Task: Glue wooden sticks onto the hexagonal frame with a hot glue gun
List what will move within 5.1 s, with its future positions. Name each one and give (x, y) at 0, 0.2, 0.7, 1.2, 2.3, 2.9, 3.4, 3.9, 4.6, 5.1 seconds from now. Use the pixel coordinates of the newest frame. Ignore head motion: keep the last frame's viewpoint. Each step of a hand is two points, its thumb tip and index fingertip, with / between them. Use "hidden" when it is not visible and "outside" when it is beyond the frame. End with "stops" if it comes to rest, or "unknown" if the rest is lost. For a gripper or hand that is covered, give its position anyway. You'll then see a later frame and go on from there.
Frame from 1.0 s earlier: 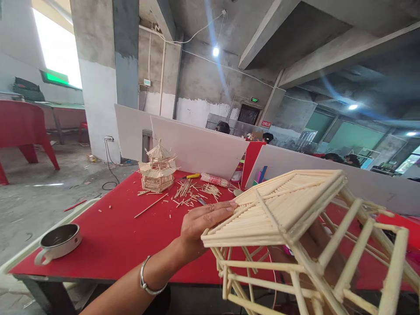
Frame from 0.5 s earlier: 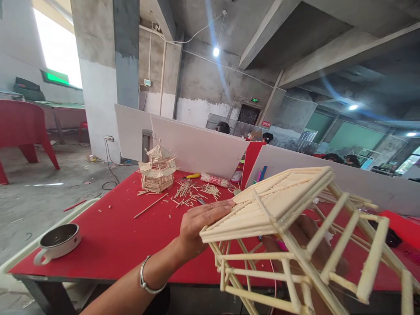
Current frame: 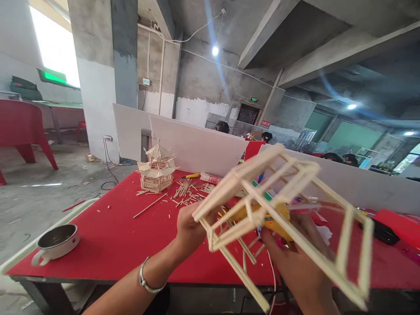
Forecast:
hexagonal wooden stick frame: (276, 219) (226, 187) (220, 196) (203, 200) (208, 219) (212, 212) stops
yellow hot glue gun: hidden (263, 211) (258, 199) (229, 219) (241, 195) (248, 188) (247, 192) (242, 193) stops
left hand: (219, 214)/(217, 215) (211, 207)/(209, 208) (213, 212)/(209, 211) (203, 220)/(200, 218) (192, 204)/(181, 214) (198, 201)/(192, 211) (195, 206)/(196, 211) (195, 207)/(201, 203) (194, 207)/(198, 208) (197, 207)/(199, 211)

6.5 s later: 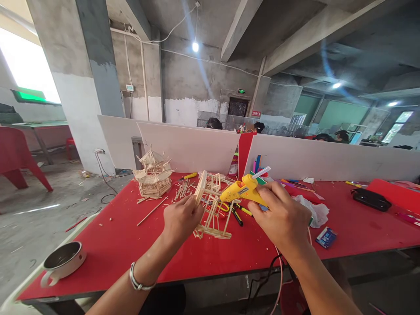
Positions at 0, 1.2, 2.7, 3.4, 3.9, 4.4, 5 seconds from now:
hexagonal wooden stick frame: (211, 207) (215, 213) (218, 234) (217, 232) (216, 227) stops
yellow hot glue gun: (243, 190) (245, 185) (246, 185) (247, 185) (246, 184) (251, 182) (253, 187)
left hand: (194, 204)/(191, 214) (197, 206)/(194, 215) (202, 207)/(189, 212) stops
right hand: (261, 196)/(255, 186) (262, 192)/(257, 182) (264, 190)/(259, 180) (263, 190)/(258, 179) (260, 189)/(257, 179) (264, 188)/(262, 178) (264, 193)/(264, 184)

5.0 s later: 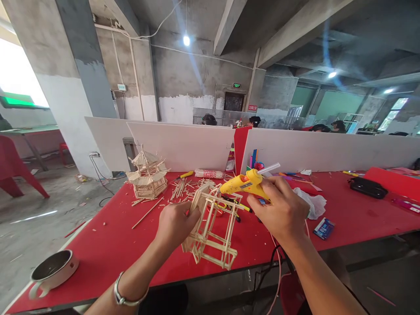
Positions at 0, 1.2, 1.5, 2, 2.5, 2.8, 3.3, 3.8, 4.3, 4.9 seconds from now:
hexagonal wooden stick frame: (210, 225) (169, 219) (172, 218) (173, 218) (174, 222) stops
yellow hot glue gun: (245, 184) (228, 226) (221, 236) (211, 230) (219, 226) (226, 231) (228, 235) (223, 239) (224, 238) (227, 241)
left hand: (193, 210)/(182, 219) (162, 240)/(160, 234) (171, 249)/(169, 241) (175, 253)/(175, 238) (173, 255)/(174, 244) (171, 255)/(176, 253) (177, 260)/(178, 259) (178, 261)/(177, 259) (180, 265)/(179, 262) (163, 272)/(162, 268)
right hand: (257, 189)/(257, 180) (223, 233)/(226, 237) (217, 243)/(224, 239) (209, 237)/(220, 231) (215, 232)/(220, 232) (224, 236)/(232, 234) (229, 239)/(235, 234) (227, 244)/(232, 235) (222, 250)/(229, 238) (195, 261)/(193, 261)

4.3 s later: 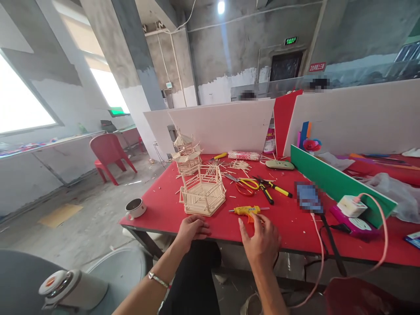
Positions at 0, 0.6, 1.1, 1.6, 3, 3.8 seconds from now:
yellow hot glue gun: (248, 212) (251, 215) (251, 215) (253, 215) (224, 222) (223, 223)
left hand: (205, 223)/(204, 221) (191, 223)/(191, 221) (175, 212)/(177, 207) (181, 214)/(181, 211) (188, 210)/(187, 208) (188, 210)/(187, 208)
right hand: (242, 221)/(252, 212) (217, 223)/(216, 223) (216, 218)/(217, 220) (257, 224)/(262, 221) (227, 229)/(229, 225) (227, 229)/(227, 223)

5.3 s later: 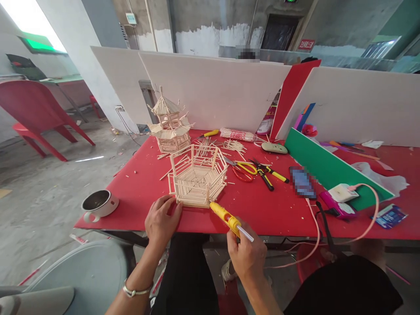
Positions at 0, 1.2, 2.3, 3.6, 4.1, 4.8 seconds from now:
left hand: (179, 202)/(177, 200) (182, 203)/(179, 203) (200, 216)/(204, 210) stops
right hand: (236, 227)/(234, 220) (223, 223)/(233, 214) stops

